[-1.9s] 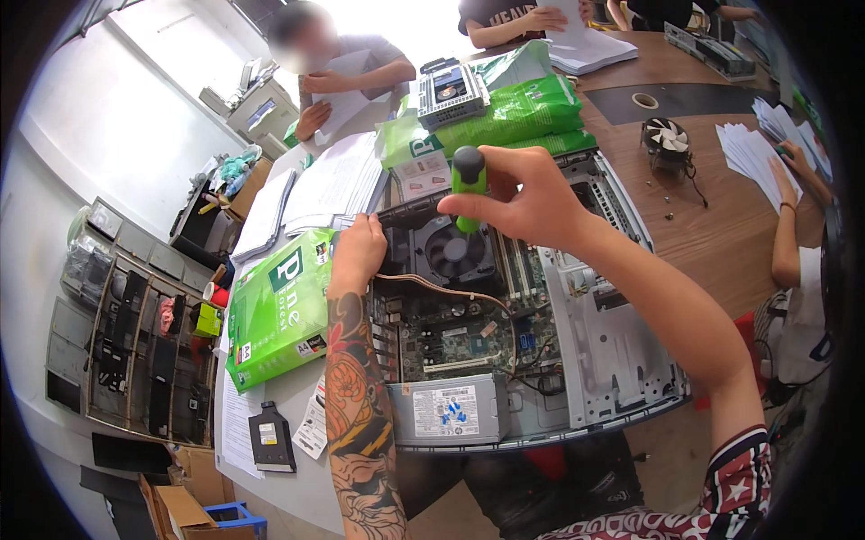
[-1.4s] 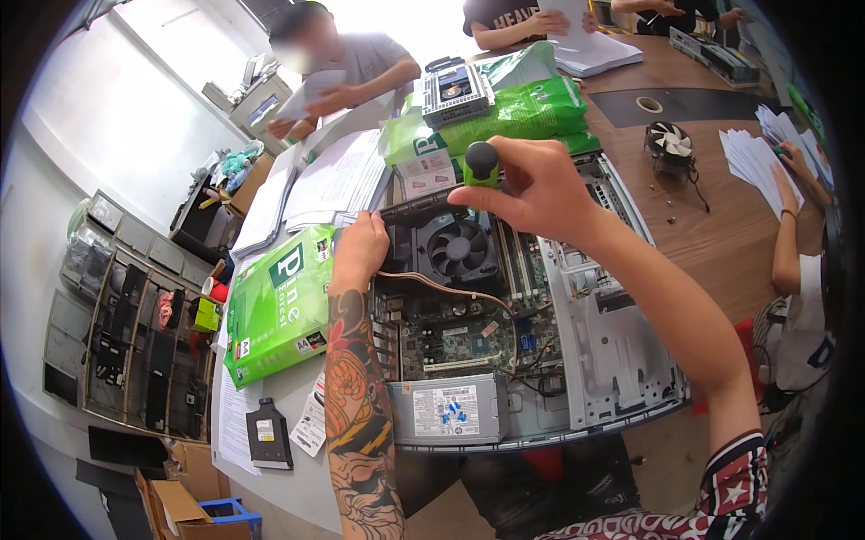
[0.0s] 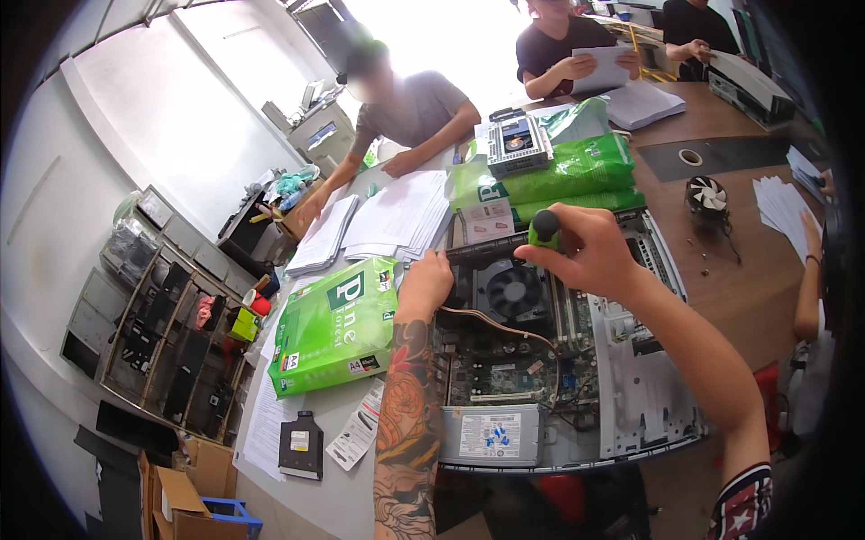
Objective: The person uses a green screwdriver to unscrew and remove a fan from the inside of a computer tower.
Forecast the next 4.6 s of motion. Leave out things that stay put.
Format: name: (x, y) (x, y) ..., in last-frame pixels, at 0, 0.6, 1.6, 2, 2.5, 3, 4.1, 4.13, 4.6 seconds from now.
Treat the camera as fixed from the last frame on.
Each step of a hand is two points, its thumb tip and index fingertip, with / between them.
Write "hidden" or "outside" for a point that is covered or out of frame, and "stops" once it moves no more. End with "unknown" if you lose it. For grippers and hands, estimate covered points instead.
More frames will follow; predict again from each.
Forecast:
green screwdriver with black cap: (543, 235) (538, 237) (538, 242) (541, 235) (540, 226) (533, 251) (535, 239) stops
right hand: (521, 251)/(550, 239) (522, 245)/(547, 236) (517, 246)/(538, 238) (521, 247)/(543, 224) (518, 233)/(539, 223) (517, 241)/(536, 237) (514, 255)/(535, 233) (517, 247)/(533, 230) (518, 261)/(540, 238)

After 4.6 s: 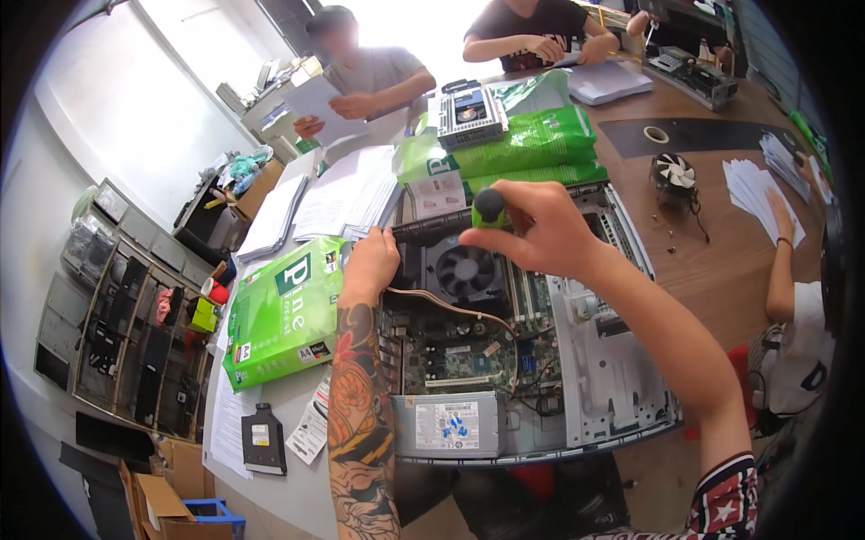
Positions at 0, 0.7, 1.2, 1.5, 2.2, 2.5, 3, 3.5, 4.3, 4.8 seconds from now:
green screwdriver with black cap: (487, 216) (493, 213) (496, 205) (497, 202) (480, 210) (493, 202) (491, 200) (495, 201) (492, 204) (505, 185)
right hand: (467, 238)/(492, 213) (473, 234)/(484, 206) (474, 223)/(500, 200) (473, 222)/(500, 198) (460, 209)/(472, 197) (470, 213)/(504, 201) (467, 225)/(500, 203) (476, 207)/(504, 199) (470, 222)/(502, 205) (486, 180)/(498, 173)

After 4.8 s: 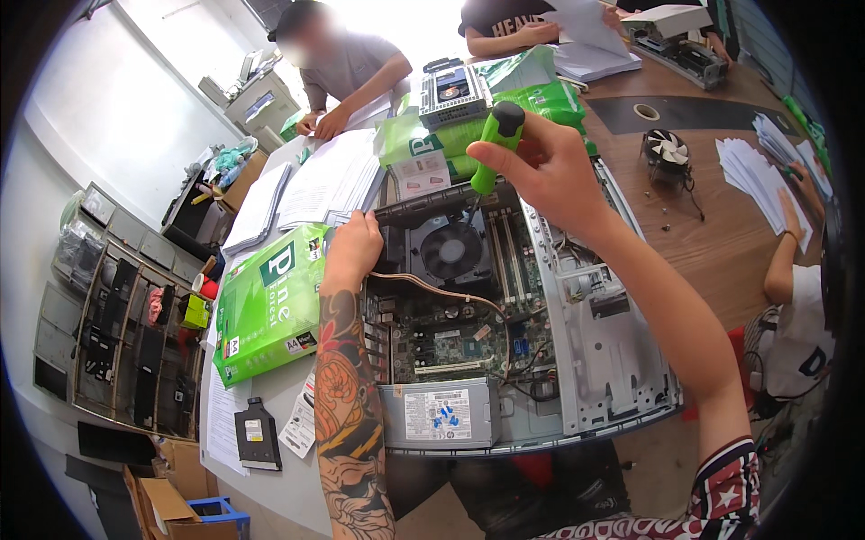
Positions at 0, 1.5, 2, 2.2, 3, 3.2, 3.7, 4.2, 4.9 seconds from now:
green screwdriver with black cap: (492, 159) (475, 178) (480, 167) (475, 192) (480, 180) (481, 170) (485, 174) stops
right hand: (470, 153)/(484, 148) (454, 188)/(487, 174) (453, 195)/(482, 172) (450, 193)/(469, 177) (454, 190)/(485, 176) (456, 189)/(488, 170) (463, 169)/(479, 162) (455, 191)/(493, 176) (464, 168)/(479, 168)

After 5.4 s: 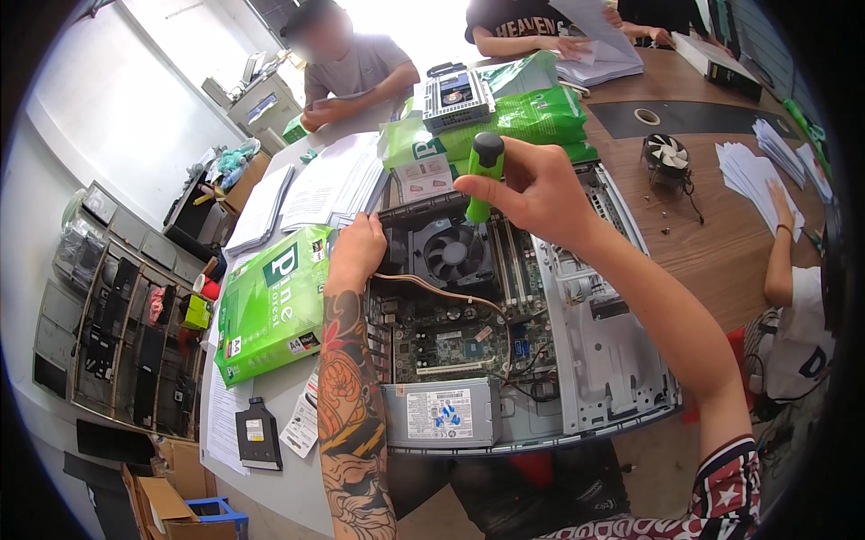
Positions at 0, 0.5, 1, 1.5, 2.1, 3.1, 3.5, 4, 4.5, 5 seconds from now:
green screwdriver with black cap: (482, 185) (467, 190) (480, 177) (472, 189) (466, 211) (470, 188) (467, 201) (475, 185) (479, 175) (463, 196)
right hand: (457, 188)/(482, 181) (446, 209)/(473, 184) (460, 169)/(472, 165) (445, 196)/(475, 183) (445, 186)/(455, 188) (442, 199)/(477, 186) (445, 204)/(468, 186) (451, 186)/(475, 179) (455, 186)/(480, 174) (439, 205)/(468, 184)

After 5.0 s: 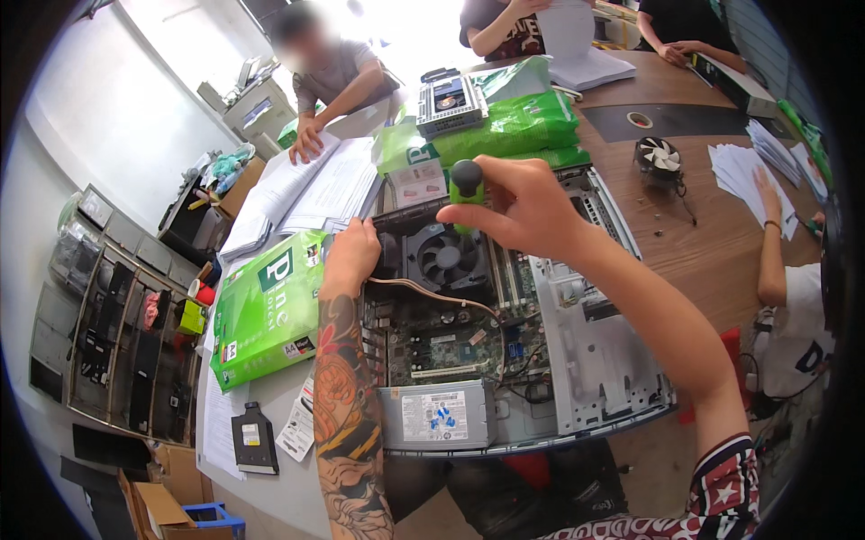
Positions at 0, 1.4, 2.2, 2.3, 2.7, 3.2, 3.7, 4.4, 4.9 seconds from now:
green screwdriver with black cap: (466, 198) (457, 196) (452, 202) (455, 198) (465, 185) (479, 176) (472, 186) (472, 191) (480, 188)
left hand: (370, 220)/(361, 230) (357, 223)/(352, 232) (361, 218)/(355, 220) (376, 208)/(372, 209) (442, 231)/(434, 228) (453, 235)/(439, 225) (455, 258)/(443, 219) (454, 264)/(442, 219) (461, 261)/(446, 222)
right hand: (444, 206)/(471, 187) (433, 225)/(462, 189) (432, 230)/(455, 191) (434, 226)/(457, 190) (444, 205)/(471, 181) (451, 184)/(489, 172) (448, 197)/(484, 183) (450, 200)/(484, 186) (456, 193)/(487, 185)

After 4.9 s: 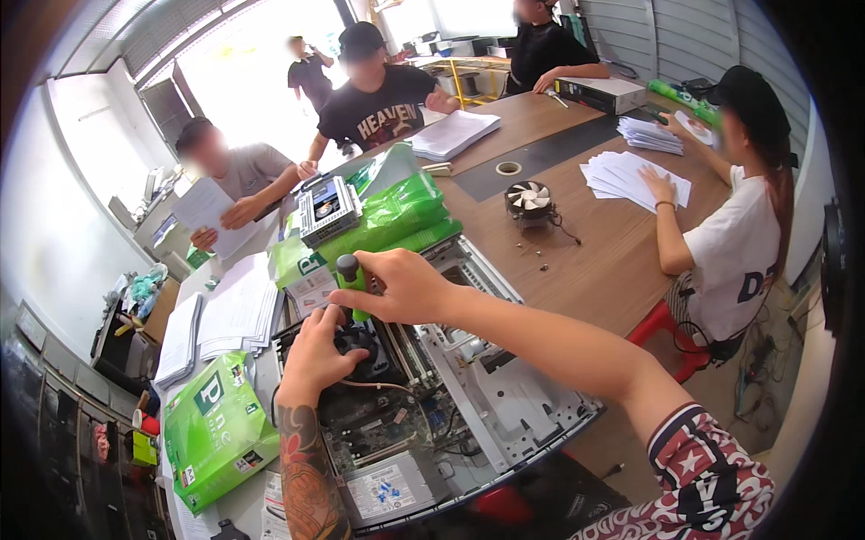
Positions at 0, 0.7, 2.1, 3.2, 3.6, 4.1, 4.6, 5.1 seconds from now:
green screwdriver with black cap: (355, 290) (353, 281) (362, 251) (362, 369) (363, 391) (365, 385) (377, 384) (389, 379)
black cooling fan with cable: (351, 352) (351, 350) (352, 347) (338, 369) (345, 351) (350, 349) (353, 348) (329, 373)
left hand: (364, 355)/(342, 324) (361, 354)/(339, 325) (361, 333)/(344, 317) (343, 341)/(348, 319) (343, 345)/(351, 312) (342, 342)/(344, 319) (347, 338)/(347, 317) (343, 335)/(348, 319)
right hand: (335, 301)/(362, 285) (340, 293)/(360, 275) (352, 265)/(370, 241) (363, 370)/(345, 350) (379, 389)/(364, 384) (385, 389)/(366, 387) (398, 388)/(376, 389) (407, 377)/(388, 384)

